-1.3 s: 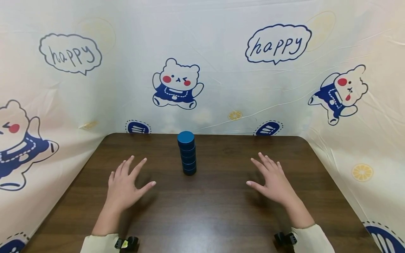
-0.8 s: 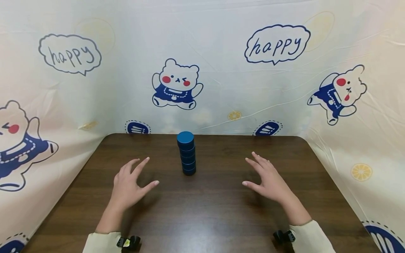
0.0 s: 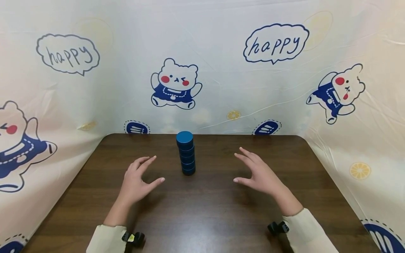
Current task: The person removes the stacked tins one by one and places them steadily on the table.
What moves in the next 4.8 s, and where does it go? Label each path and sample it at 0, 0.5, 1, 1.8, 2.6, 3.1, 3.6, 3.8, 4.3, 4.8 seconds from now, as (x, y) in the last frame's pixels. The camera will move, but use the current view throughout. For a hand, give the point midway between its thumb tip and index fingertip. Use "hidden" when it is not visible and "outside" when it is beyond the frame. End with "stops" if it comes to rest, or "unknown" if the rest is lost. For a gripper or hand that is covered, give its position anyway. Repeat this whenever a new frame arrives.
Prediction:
left hand: (153, 168) (158, 166) (164, 165) (174, 164) (179, 159) stops
right hand: (229, 168) (224, 163) (218, 160) (208, 154) (198, 148) (189, 141) (180, 138) stops

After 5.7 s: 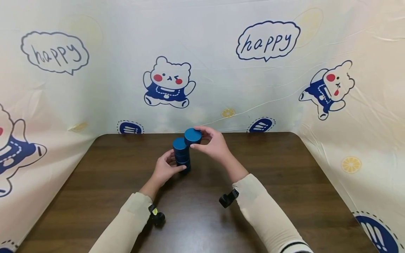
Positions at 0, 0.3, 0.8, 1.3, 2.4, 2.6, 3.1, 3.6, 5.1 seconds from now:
round blue metal tin: (193, 136) (195, 137) (199, 139) (203, 141) (207, 147) (207, 148) (207, 151) (208, 154) (209, 156)
right hand: (186, 136) (188, 137) (193, 139) (197, 141) (201, 148) (201, 149) (202, 151) (202, 154) (203, 155)

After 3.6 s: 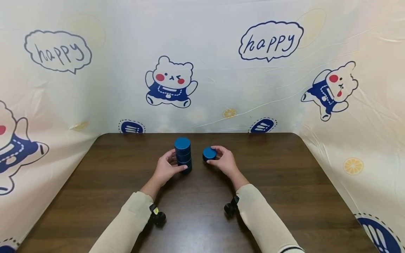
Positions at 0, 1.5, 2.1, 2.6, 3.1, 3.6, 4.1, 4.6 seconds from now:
right hand: (203, 154) (205, 155) (205, 150) (201, 149) (194, 149) (184, 147) (179, 146) (177, 145)

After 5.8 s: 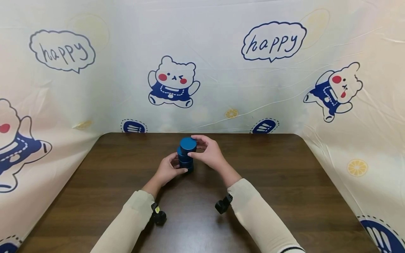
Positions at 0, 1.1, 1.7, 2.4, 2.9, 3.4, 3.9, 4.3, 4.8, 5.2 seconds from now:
round blue metal tin: (188, 145) (198, 148) (204, 149) (211, 149) (216, 149) (223, 149) (227, 149) (230, 150) (233, 152) (234, 154)
right hand: (183, 145) (194, 148) (200, 150) (206, 150) (212, 150) (219, 150) (223, 150) (225, 151) (228, 153) (229, 155)

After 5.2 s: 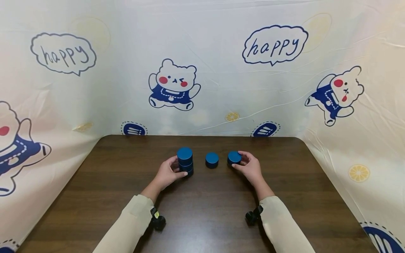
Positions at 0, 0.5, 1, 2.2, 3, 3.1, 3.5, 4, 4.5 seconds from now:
right hand: (230, 159) (230, 160) (229, 160) (226, 154) (213, 155) (212, 155) (206, 156) (199, 156) (194, 156)

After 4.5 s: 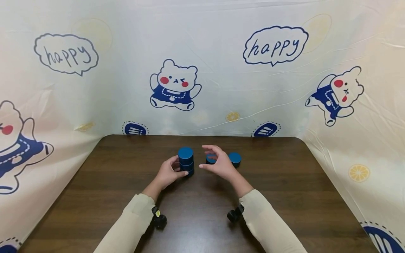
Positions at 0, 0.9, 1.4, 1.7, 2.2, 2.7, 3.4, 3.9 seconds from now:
round blue metal tin: (185, 155) (185, 155) (185, 155) (186, 155) (187, 155) (190, 154) (196, 154) (203, 156)
right hand: (195, 156) (184, 155) (181, 154) (180, 155) (182, 154) (185, 154) (191, 155) (198, 156)

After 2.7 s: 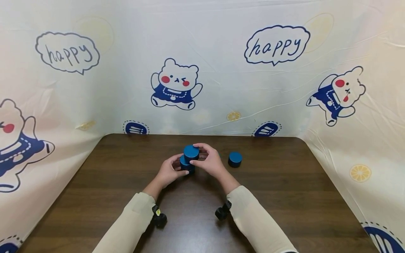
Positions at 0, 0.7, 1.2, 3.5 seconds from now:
round blue metal tin: (191, 153) (197, 154) (204, 155) (231, 158)
right hand: (186, 153) (192, 154) (199, 156) (225, 159)

